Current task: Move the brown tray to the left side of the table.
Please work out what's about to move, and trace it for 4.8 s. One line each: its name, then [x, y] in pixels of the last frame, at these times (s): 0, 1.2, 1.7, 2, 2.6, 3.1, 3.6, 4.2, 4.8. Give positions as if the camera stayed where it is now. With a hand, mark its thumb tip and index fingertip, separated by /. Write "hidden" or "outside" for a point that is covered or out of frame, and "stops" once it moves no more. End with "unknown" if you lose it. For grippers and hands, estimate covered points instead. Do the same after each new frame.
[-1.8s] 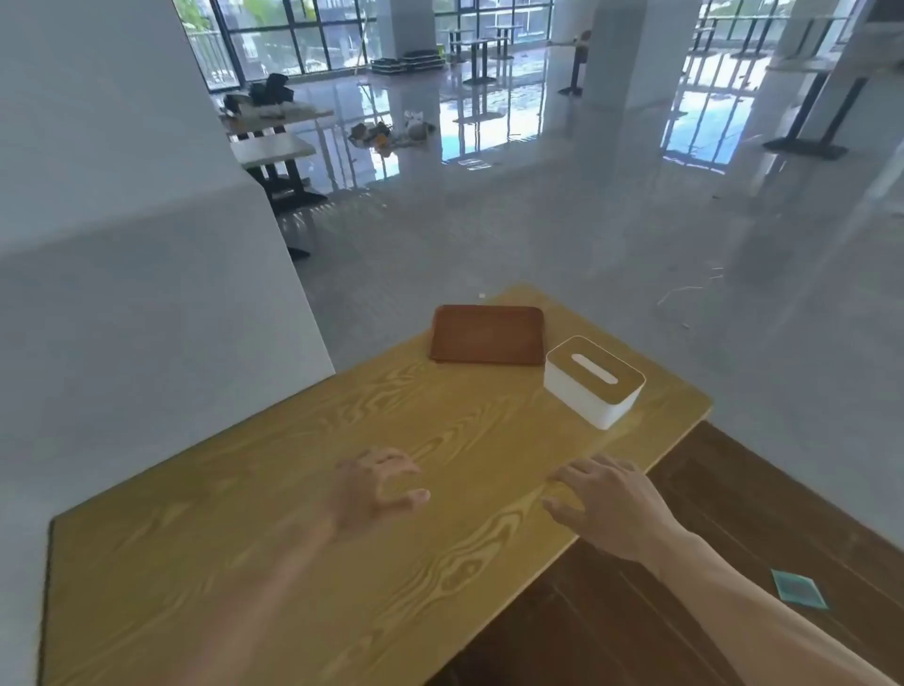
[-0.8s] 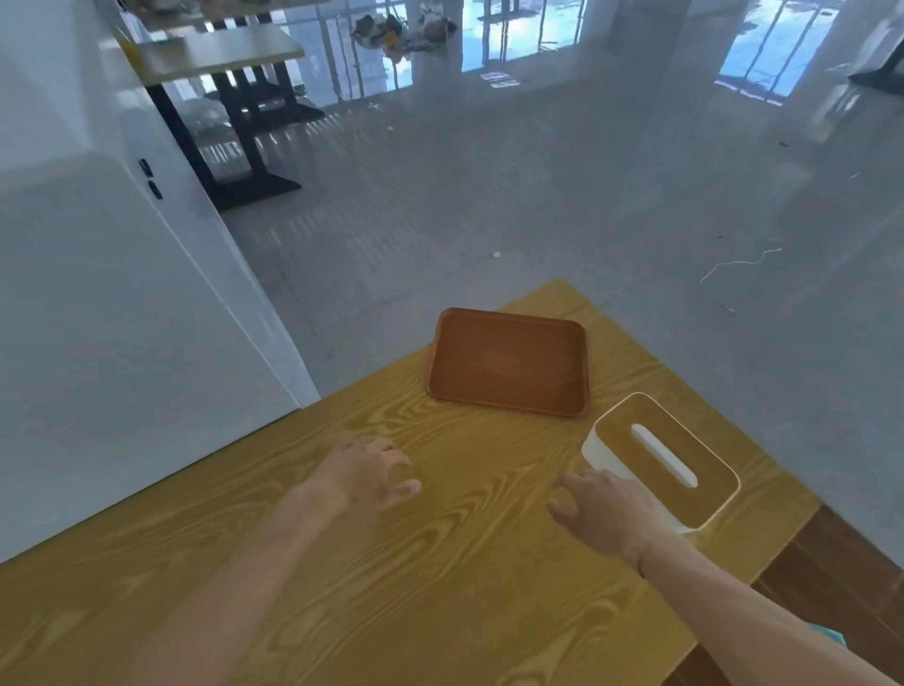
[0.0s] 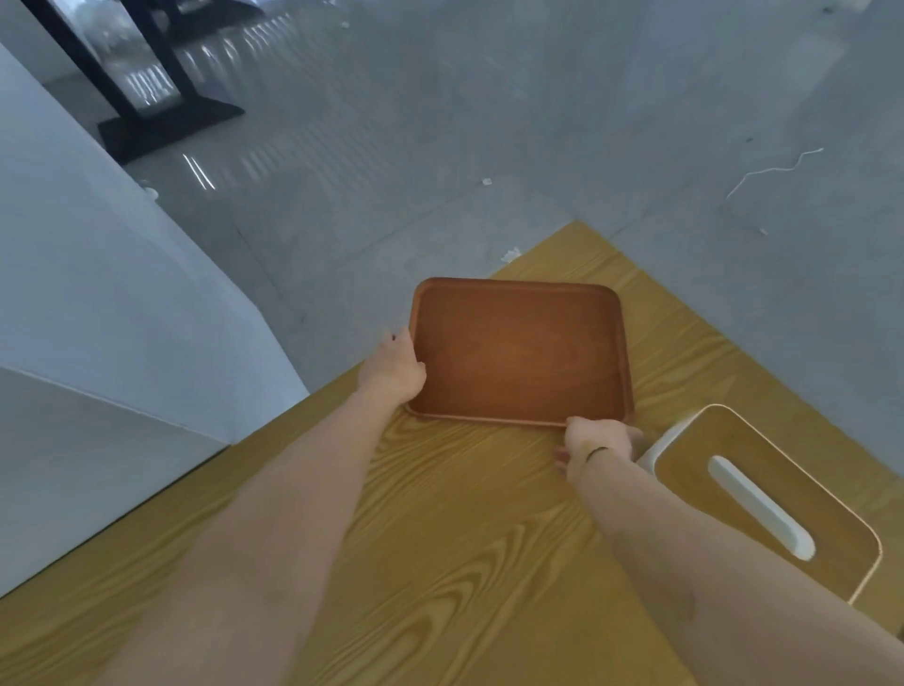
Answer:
brown rectangular tray: [518, 351] [305, 540] outside outside [226, 617] [254, 573] [259, 578] [260, 551] [268, 523]
left hand: [419, 361]/[408, 337] outside outside outside outside outside outside outside outside
right hand: [578, 426]/[609, 438] [476, 683]/[534, 594] outside outside outside [303, 662]/[334, 643] [289, 680]/[321, 564] [283, 640]/[312, 542] [290, 622]/[323, 530]

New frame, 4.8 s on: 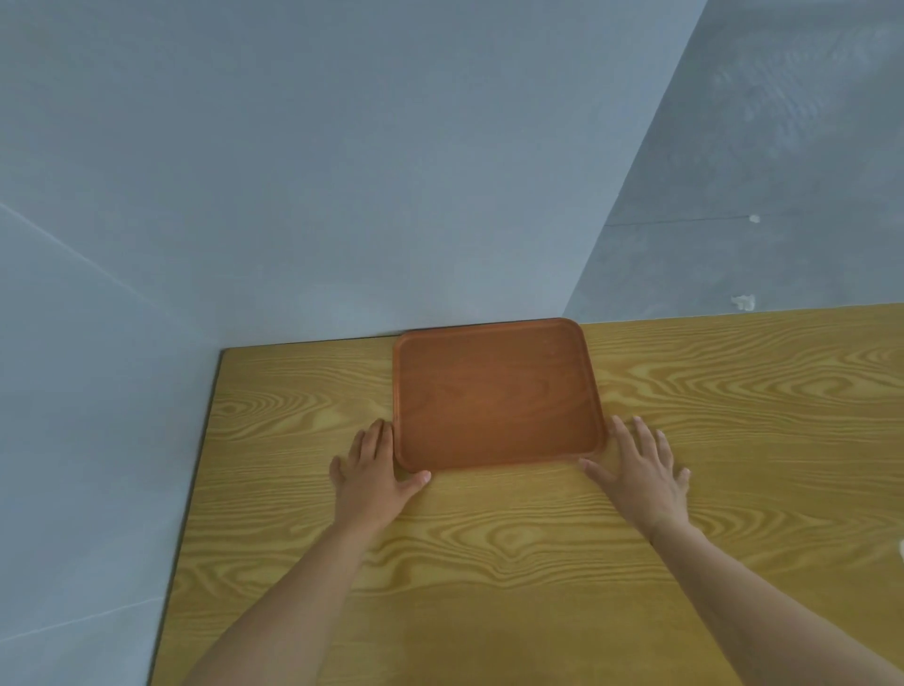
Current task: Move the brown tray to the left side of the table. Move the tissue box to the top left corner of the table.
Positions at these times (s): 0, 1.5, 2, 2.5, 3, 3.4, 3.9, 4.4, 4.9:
white tissue box with wooden lid: outside outside outside outside outside outside [829, 638] [543, 654] [345, 685]
left hand: [429, 470]/[383, 422] outside outside outside outside outside outside outside outside
right hand: [580, 461]/[614, 417] outside outside outside outside outside outside outside outside

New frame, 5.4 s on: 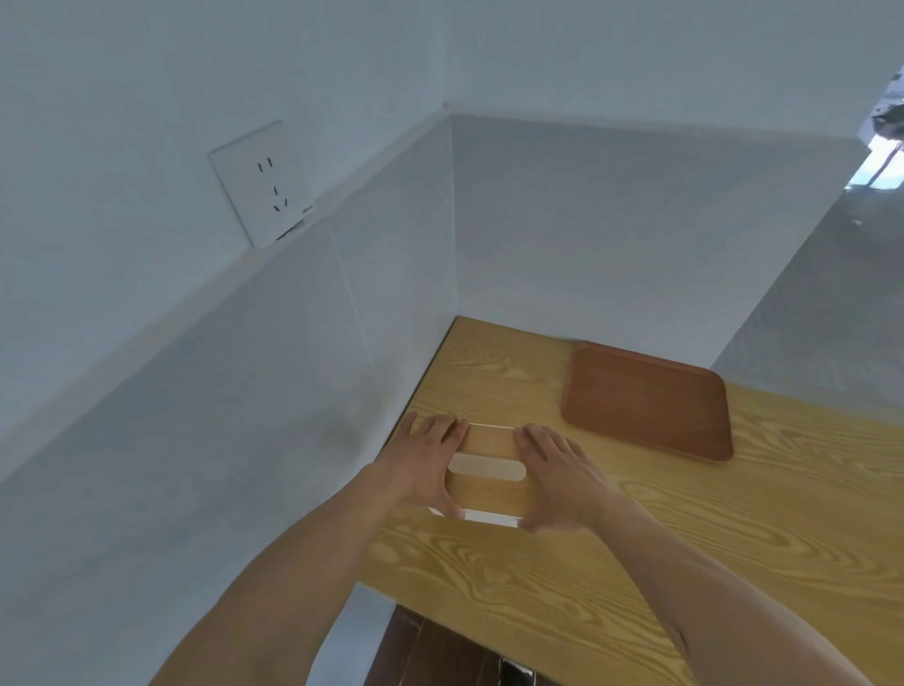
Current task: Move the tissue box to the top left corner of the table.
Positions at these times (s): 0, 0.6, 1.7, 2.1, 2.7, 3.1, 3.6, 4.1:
white tissue box with wooden lid: [486, 472] [499, 428] [481, 377] [479, 375] [479, 354] [480, 330] [481, 317] [482, 316]
left hand: [464, 517]/[464, 417] [481, 457]/[480, 381] [462, 404]/[467, 346] [461, 433]/[460, 379] [469, 401]/[461, 356] [466, 372]/[463, 332] [467, 357]/[465, 319] [468, 354]/[465, 317]
right hand: [516, 521]/[519, 422] [525, 459]/[526, 381] [489, 414]/[505, 353] [484, 441]/[499, 398] [490, 408]/[494, 363] [489, 380]/[492, 341] [490, 366]/[492, 329] [489, 365]/[492, 327]

